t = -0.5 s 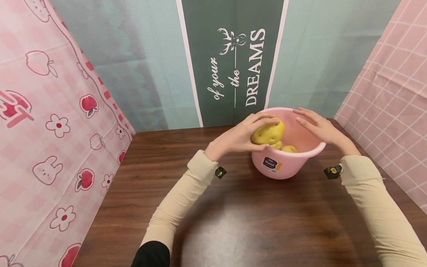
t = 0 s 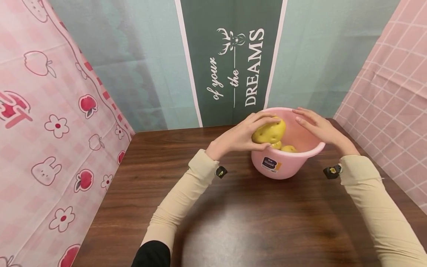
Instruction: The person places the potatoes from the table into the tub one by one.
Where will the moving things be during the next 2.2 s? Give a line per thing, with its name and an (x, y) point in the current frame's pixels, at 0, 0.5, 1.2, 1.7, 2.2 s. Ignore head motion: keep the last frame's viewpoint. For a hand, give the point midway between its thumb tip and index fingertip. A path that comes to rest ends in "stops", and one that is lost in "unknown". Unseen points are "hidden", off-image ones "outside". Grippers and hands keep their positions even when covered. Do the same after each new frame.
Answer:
yellow potato: (270, 132) (272, 130) (275, 130) (276, 130) (278, 141)

